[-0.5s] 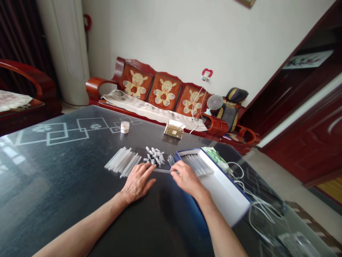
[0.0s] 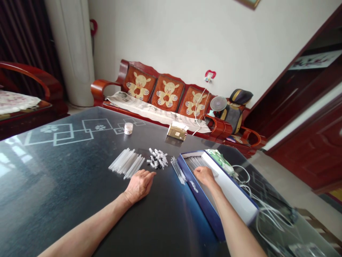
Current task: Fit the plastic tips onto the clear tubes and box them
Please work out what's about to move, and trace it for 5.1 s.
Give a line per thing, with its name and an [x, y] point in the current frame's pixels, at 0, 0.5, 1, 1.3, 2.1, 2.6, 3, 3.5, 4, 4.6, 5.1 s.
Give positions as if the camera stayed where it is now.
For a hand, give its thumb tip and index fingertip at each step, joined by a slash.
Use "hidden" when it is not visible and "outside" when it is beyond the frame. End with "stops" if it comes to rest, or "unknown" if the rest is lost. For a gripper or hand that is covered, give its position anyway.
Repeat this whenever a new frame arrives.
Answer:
clear pen tube: hidden hidden hidden [134, 171] [142, 177] stops
left hand: [152, 177]/[156, 174] [149, 174]/[153, 169] [146, 175]/[147, 175] [145, 175]/[145, 175] [154, 175]/[154, 176] [156, 174]/[153, 178] [156, 174]/[152, 178] [156, 175]/[152, 178] [157, 174]/[153, 177] [156, 173]/[156, 171] [157, 175]/[157, 173]
right hand: [196, 172]/[194, 175] [180, 168]/[177, 166] [165, 180]/[160, 178] [165, 180]/[160, 178] [166, 176]/[162, 173] [166, 166]/[164, 162] [178, 167]/[175, 164] [174, 171]/[176, 173] [171, 166]/[171, 170] [172, 164]/[170, 166] [169, 166]/[166, 168]

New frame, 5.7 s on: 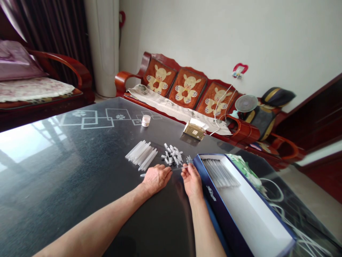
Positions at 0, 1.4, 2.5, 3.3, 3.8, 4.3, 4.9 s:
left hand: [171, 172]/[169, 173] [168, 169]/[170, 164] [171, 171]/[171, 167] [171, 171]/[170, 171] stops
right hand: [188, 165]/[189, 165] [176, 164]/[176, 164] [175, 169]/[174, 166] [174, 168]/[172, 169] stops

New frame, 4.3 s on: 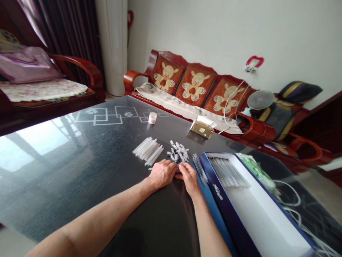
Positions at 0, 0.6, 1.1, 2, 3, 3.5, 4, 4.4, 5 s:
clear pen tube: [163, 167] [163, 167] [163, 167] [163, 167] [169, 153] [168, 156] [170, 164] [175, 166] [176, 167]
translucent plastic pen cap: hidden hidden hidden hidden hidden [185, 159] [189, 168] [190, 164] [188, 163]
left hand: [176, 168]/[175, 168] [176, 169]/[175, 169] [177, 169]/[175, 169] [176, 169]/[174, 170] [171, 155]/[172, 152] [171, 158]/[173, 153] [175, 164]/[178, 159] [178, 168]/[180, 165] [178, 168]/[179, 167]
right hand: [179, 165]/[178, 166] [179, 164]/[177, 167] [179, 164]/[177, 168] [178, 164]/[176, 168] [174, 166]/[173, 166] [188, 162]/[183, 157] [189, 168]/[188, 165] [191, 163]/[191, 159] [191, 163]/[192, 159]

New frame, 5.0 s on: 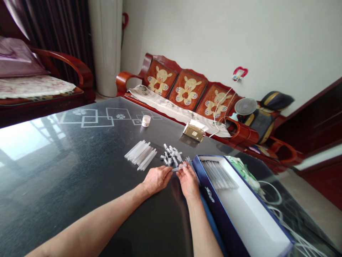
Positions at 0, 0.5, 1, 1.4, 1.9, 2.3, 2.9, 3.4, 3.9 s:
clear pen tube: [169, 171] [170, 172] [171, 172] [170, 172] [168, 171] [169, 171] [172, 173] [216, 176] hidden
translucent plastic pen cap: [181, 166] [180, 169] [180, 170] [177, 170] [175, 170] [174, 170] [178, 173] hidden hidden
left hand: [171, 172]/[172, 171] [172, 173]/[172, 174] [172, 172]/[170, 177] [171, 173]/[168, 178] [170, 172]/[167, 175] [169, 172]/[167, 174] [171, 174]/[171, 167] [166, 167]/[170, 161] [165, 170]/[168, 168]
right hand: [184, 166]/[185, 163] [181, 169]/[181, 165] [181, 169]/[181, 166] [179, 169]/[179, 169] [177, 167]/[177, 168] [177, 166]/[178, 168] [179, 174]/[173, 172] [215, 180]/[213, 179] [206, 169]/[203, 167]

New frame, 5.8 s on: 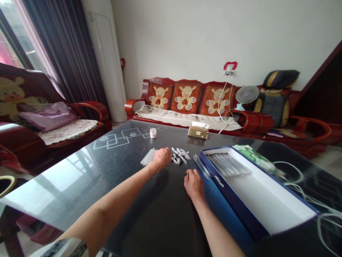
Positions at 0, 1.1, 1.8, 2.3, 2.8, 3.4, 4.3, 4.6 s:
clear pen tube: [159, 155] [164, 170] stops
left hand: [169, 153]/[169, 155] [177, 169]/[176, 170] [177, 169]/[176, 171] [177, 169]/[176, 171] [177, 169]/[176, 172] [178, 169]/[177, 170] [178, 167]/[178, 167] [178, 167]/[178, 167]
right hand: [189, 175]/[186, 173] [184, 168]/[181, 165] [185, 164]/[184, 164] [196, 165]/[193, 160] [195, 168]/[194, 165] [197, 164]/[195, 160] [195, 154]/[194, 155] [191, 156]/[191, 158]

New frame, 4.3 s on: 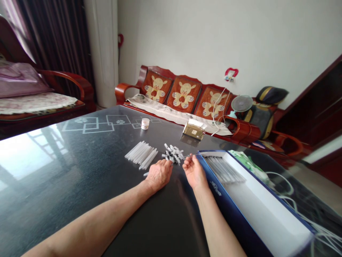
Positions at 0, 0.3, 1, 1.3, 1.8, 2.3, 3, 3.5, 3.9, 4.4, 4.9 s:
thin pen refill: [188, 157] [187, 158] [175, 162] hidden hidden hidden hidden hidden hidden hidden hidden
left hand: [171, 167]/[171, 166] [171, 167]/[171, 166] [173, 166]/[171, 167] [172, 166]/[171, 166] [167, 164]/[171, 157] [169, 165]/[171, 162] [170, 167]/[170, 166] [171, 166]/[170, 168] stops
right hand: [193, 154]/[191, 155] [189, 156]/[187, 158] [177, 162]/[175, 161] [185, 157]/[187, 158] [170, 169]/[170, 168] [175, 164]/[174, 163] [174, 164]/[173, 161] [175, 165]/[173, 162] [176, 162]/[173, 167] stops

